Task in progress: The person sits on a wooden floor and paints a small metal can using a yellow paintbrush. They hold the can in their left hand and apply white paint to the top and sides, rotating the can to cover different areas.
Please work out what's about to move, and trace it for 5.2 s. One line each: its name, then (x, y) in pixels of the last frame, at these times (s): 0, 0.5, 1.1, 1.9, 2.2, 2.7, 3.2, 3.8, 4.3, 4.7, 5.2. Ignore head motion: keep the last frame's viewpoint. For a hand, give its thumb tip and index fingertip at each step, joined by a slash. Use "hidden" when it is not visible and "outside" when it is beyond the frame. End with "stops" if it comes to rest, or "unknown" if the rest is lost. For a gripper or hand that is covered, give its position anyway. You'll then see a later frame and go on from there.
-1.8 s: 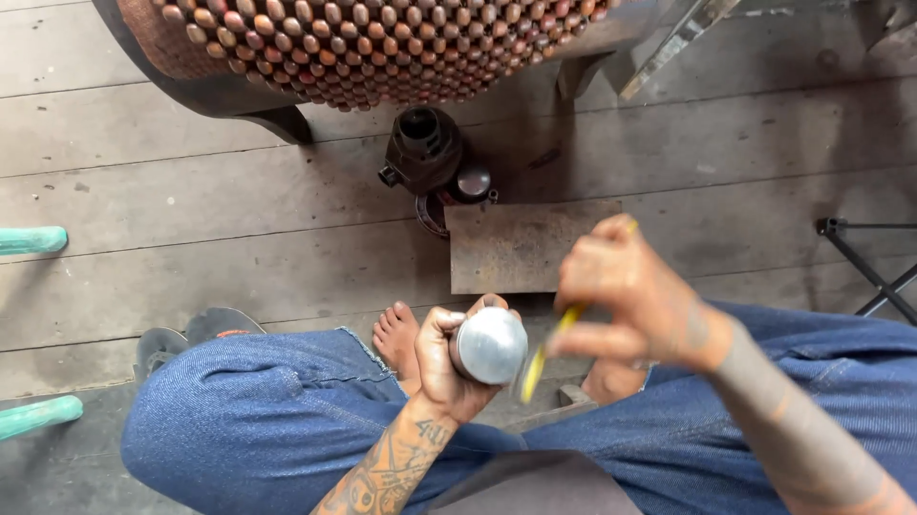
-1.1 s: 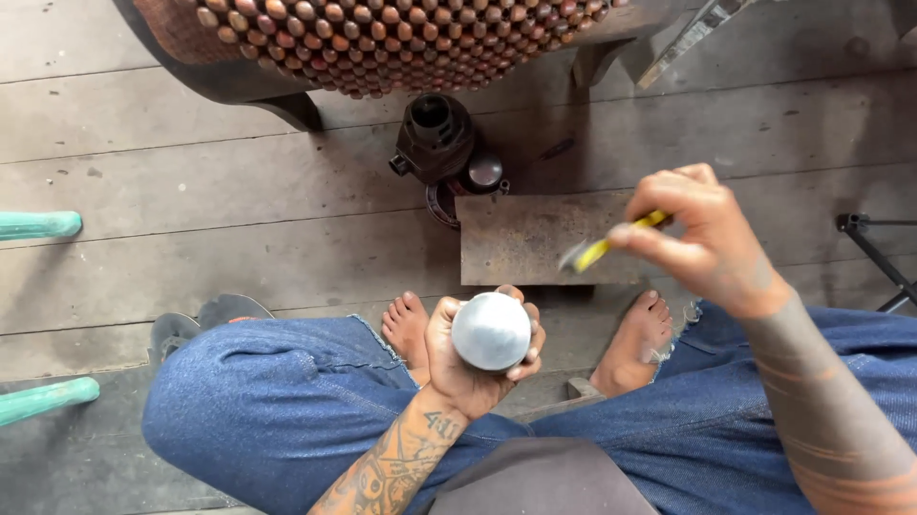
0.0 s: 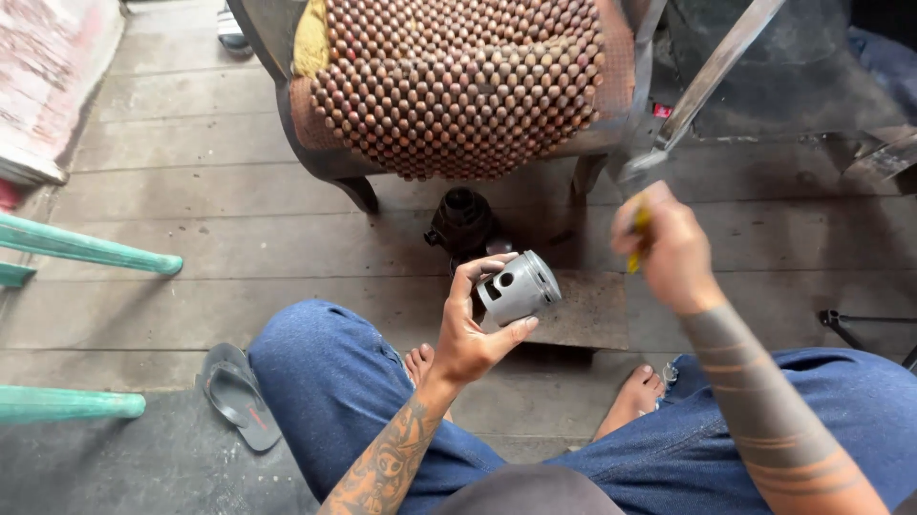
silver can-shaped metal piston: (519, 289) (514, 239) (496, 205) (526, 117) (529, 173) (519, 203) (522, 193) (537, 206) (540, 222) (536, 230) (557, 292)
yellow-handled brush: (639, 225) (579, 263) (615, 183) (636, 148) (636, 173) (613, 189) (606, 178) (612, 199) (633, 190) (587, 232) (634, 234)
left hand: (535, 322)/(501, 269) (529, 268)/(487, 217) (513, 228)/(472, 185) (511, 90)/(512, 74) (510, 132)/(535, 148) (509, 166)/(516, 189) (509, 154)/(520, 177) (525, 166)/(530, 191) (529, 179)/(537, 209) (526, 191)/(539, 224) (547, 249)/(566, 284)
right hand: (647, 195)/(618, 234) (559, 274)/(566, 257) (592, 190)/(578, 175) (654, 150)/(642, 146) (610, 170)/(615, 176) (582, 185)/(595, 200) (571, 174)/(586, 195) (574, 200)/(594, 216) (591, 197)/(609, 198) (550, 255)/(571, 236) (596, 258)/(626, 247)

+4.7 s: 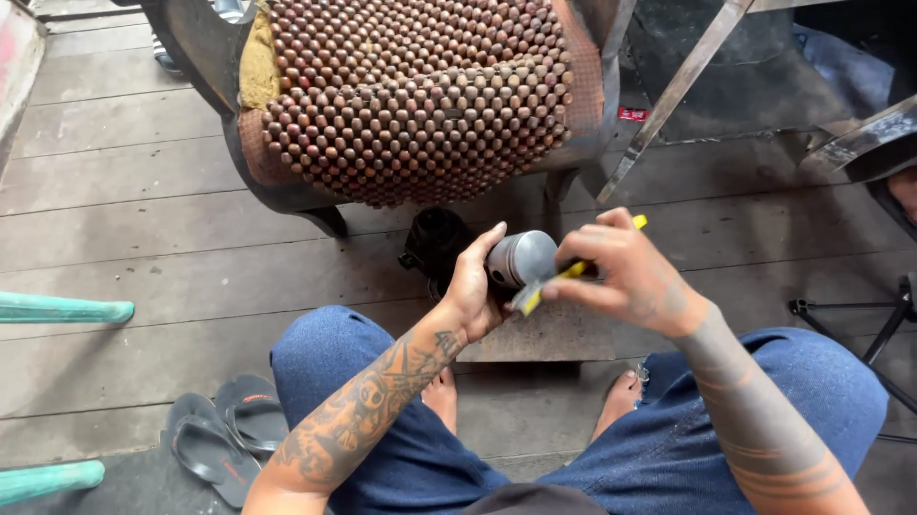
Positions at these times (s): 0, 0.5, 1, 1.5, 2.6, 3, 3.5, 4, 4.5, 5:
silver can-shaped metal piston: (521, 262) (550, 329) (542, 375) (549, 390) (541, 360) (541, 364) (538, 351) (533, 352) stops
yellow-handled brush: (577, 267) (630, 274) (594, 357) (596, 355) (609, 309) (617, 306) (600, 311) (579, 339) (603, 318) (608, 310)
left hand: (509, 223)/(524, 255) (536, 283)/(559, 320) (535, 333)/(560, 356) (537, 354)/(564, 371) (525, 326)/(553, 353) (526, 329)/(550, 342) (522, 321)/(546, 351) (522, 321)/(542, 343) stops
right hand: (541, 294)/(560, 271) (594, 304)/(622, 286) (566, 398)/(599, 370) (564, 384)/(586, 367) (570, 329)/(606, 322) (581, 328)/(614, 319) (561, 335)/(600, 324) (545, 366)/(583, 349) (561, 345)/(595, 332) (568, 332)/(601, 322)

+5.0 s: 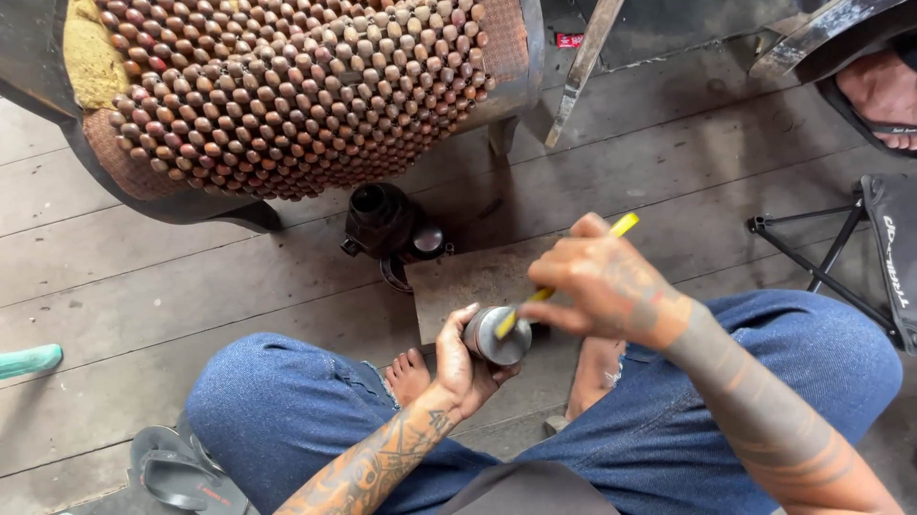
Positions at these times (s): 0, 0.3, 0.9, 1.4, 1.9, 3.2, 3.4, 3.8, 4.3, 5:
yellow-handled brush: (559, 282) (560, 280) (562, 274) (540, 310) (536, 316) (565, 271) (535, 318) (566, 270) (539, 318) (552, 298)
right hand: (519, 314)/(554, 294) (517, 314)/(556, 294) (519, 305)/(558, 286) (506, 349)/(543, 321) (499, 357)/(534, 329) (518, 304)/(561, 284) (498, 361)/(535, 333) (518, 301)/(561, 285) (499, 358)/(537, 331) (501, 329)/(550, 312)

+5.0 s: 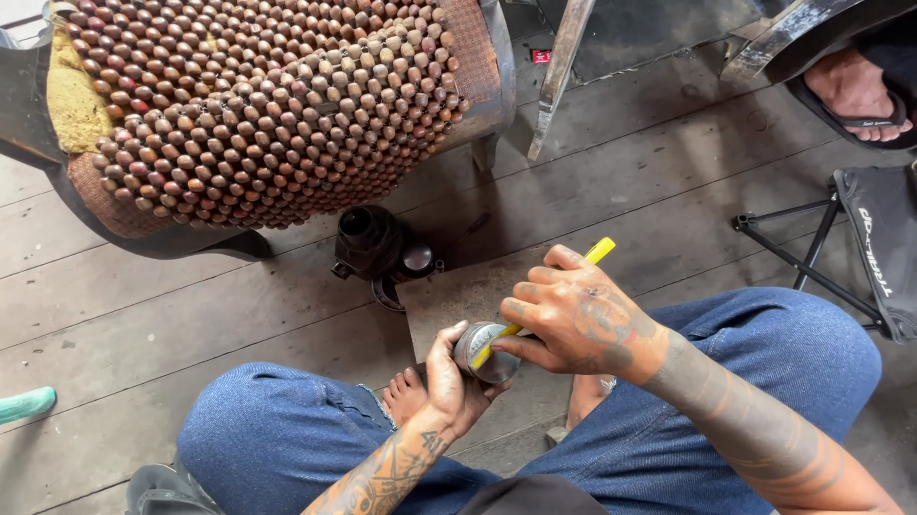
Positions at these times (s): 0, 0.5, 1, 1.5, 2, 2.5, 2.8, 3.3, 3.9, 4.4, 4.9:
yellow-handled brush: (534, 309) (535, 316) (540, 334) (555, 355) (548, 303) (539, 318) (544, 310) (536, 313) (538, 313) (533, 330) (548, 301)
right hand: (486, 344)/(533, 323) (485, 354)/(534, 331) (484, 369)/(534, 351) (494, 389)/(542, 374) (505, 339)/(546, 319) (499, 351)/(537, 333) (505, 346)/(543, 326) (501, 349)/(542, 330) (499, 348)/(537, 330) (497, 367)/(532, 345) (513, 336)/(558, 321)

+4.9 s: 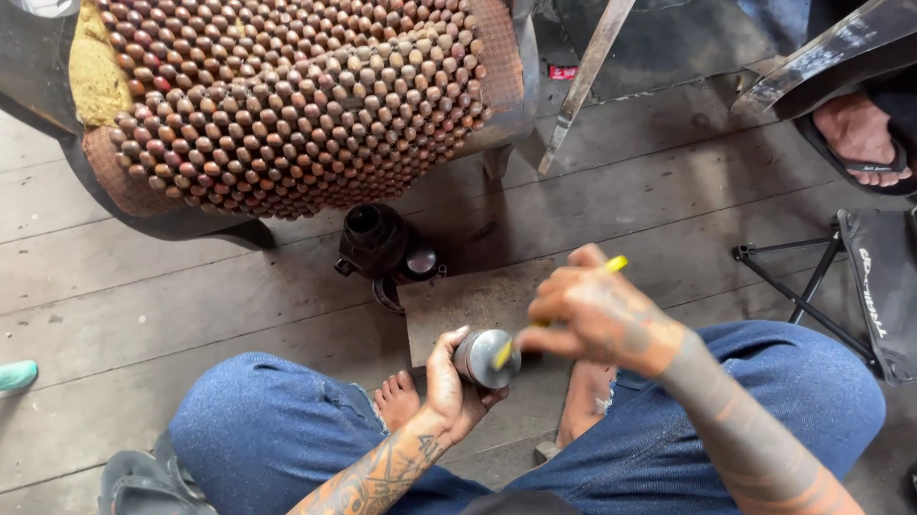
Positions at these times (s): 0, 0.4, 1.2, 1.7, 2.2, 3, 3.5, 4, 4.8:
yellow-handled brush: (552, 316) (534, 328) (536, 334) (540, 322) (549, 309) (541, 314) (525, 336) (543, 302) (533, 326)
right hand: (515, 349)/(560, 337) (505, 377)/(524, 340) (503, 384)/(536, 346) (507, 369)/(542, 331) (515, 350)/(552, 317) (509, 353)/(540, 317) (493, 384)/(526, 345) (505, 341)/(541, 310) (500, 370)/(531, 331)

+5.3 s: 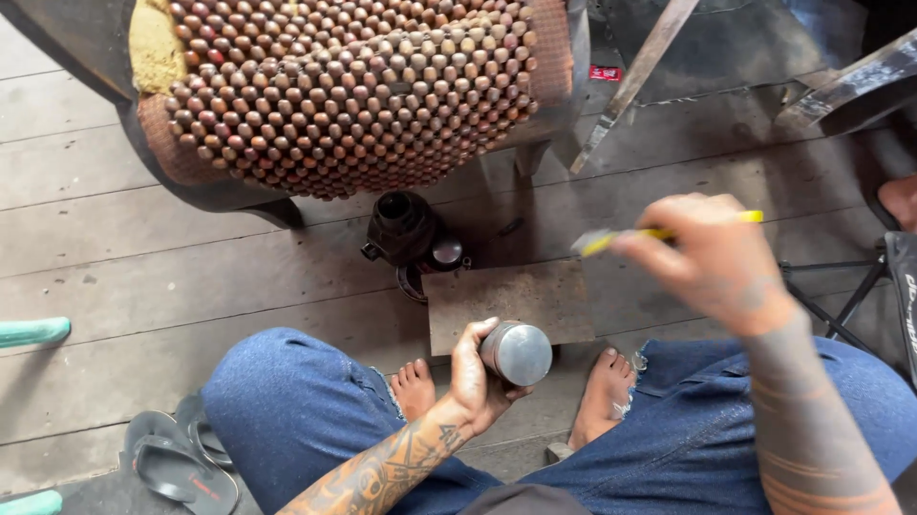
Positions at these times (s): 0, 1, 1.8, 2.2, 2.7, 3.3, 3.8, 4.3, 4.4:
yellow-handled brush: (665, 232) (673, 239) (570, 310) (575, 313) (577, 312) (575, 314) (594, 295) (563, 337) (584, 308)
right hand: (613, 244)/(653, 249) (667, 240)/(660, 219) (554, 333)/(543, 322) (555, 333)/(553, 327) (565, 337)/(557, 331) (559, 336)/(555, 325) (573, 313)/(578, 306) (546, 361)/(547, 351) (558, 333)/(562, 325)

